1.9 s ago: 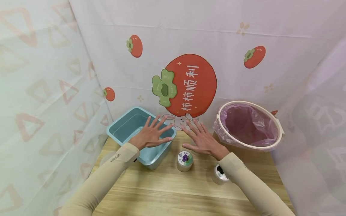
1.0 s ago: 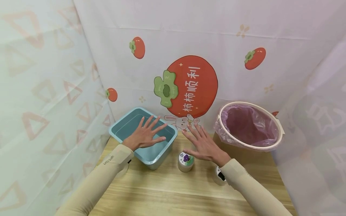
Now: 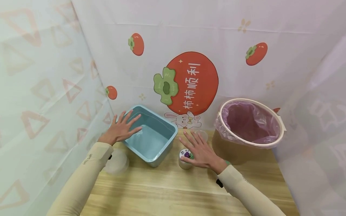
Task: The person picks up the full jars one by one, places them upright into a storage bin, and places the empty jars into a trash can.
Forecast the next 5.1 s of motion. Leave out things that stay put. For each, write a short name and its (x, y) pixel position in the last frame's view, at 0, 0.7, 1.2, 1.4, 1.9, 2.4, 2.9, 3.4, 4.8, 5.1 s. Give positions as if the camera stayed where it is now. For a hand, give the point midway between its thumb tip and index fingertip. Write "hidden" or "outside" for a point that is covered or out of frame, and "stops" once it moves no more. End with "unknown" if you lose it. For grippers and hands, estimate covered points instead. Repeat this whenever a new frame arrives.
filled jar with grape-label lid: (186, 159) (186, 159) (186, 159) (186, 159) (186, 159) (185, 157) (186, 158) (187, 152) (166, 126) (162, 125)
left hand: (139, 122) (127, 124) stops
right hand: (180, 149) (177, 157) (178, 159) (179, 160) (180, 160) (181, 160) (182, 159) (185, 154) (165, 128) (160, 126)

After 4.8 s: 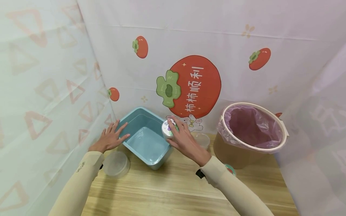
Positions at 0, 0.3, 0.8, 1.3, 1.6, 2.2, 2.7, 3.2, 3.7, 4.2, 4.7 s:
filled jar with grape-label lid: (170, 129) (165, 128) (159, 128) (154, 129) (152, 129) (153, 130) (154, 130) (153, 154) stops
right hand: (167, 131) (162, 129) (156, 129) (151, 130) (150, 130) (151, 132) (151, 132) (149, 132) (154, 134) (161, 134) (169, 134)

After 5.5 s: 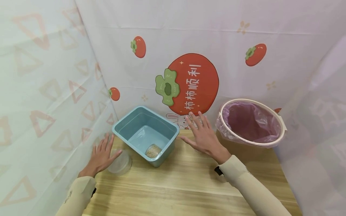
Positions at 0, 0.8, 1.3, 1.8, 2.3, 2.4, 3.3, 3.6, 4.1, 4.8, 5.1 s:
wide empty translucent jar: (119, 162) (119, 162) (119, 162) (119, 162) (119, 162) (119, 161) (112, 161) (107, 156) (109, 141) (114, 128) (126, 120)
left hand: (116, 144) (120, 155) (123, 158) (123, 162) (121, 161) (121, 161) (112, 160) (108, 154) (111, 141) (116, 129) (128, 121)
right hand: (185, 128) (212, 126) (235, 123) (262, 123) (279, 128) (279, 128) unknown

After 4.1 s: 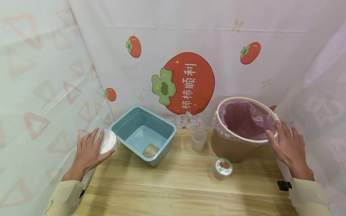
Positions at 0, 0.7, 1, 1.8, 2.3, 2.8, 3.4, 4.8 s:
wide empty translucent jar: (105, 142) (111, 129) (123, 121) (170, 107) (196, 102) (220, 104) (246, 112) (235, 133)
left hand: (107, 142) (112, 130) (125, 121) (173, 108) (200, 104) (225, 104) (253, 115) (210, 112)

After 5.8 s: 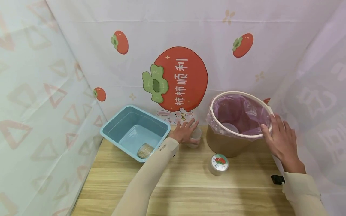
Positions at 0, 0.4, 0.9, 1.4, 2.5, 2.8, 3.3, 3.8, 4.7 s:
small empty clear jar: (195, 137) (194, 138) (194, 138) (191, 128) (193, 101) (201, 92) (224, 89) (228, 126) (228, 126)
left hand: (199, 132) (198, 134) (197, 133) (196, 126) (197, 98) (205, 88) (226, 88) (249, 105) (214, 121)

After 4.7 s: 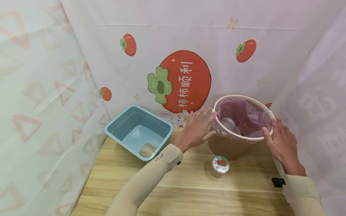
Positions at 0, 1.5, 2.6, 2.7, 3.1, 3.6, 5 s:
jar with strawberry-label lid: (220, 166) (220, 166) (220, 166) (219, 165) (211, 160) (198, 144) (207, 100)
left hand: (217, 122) (224, 165) (223, 168) (222, 168) (214, 161) (201, 146) (210, 102)

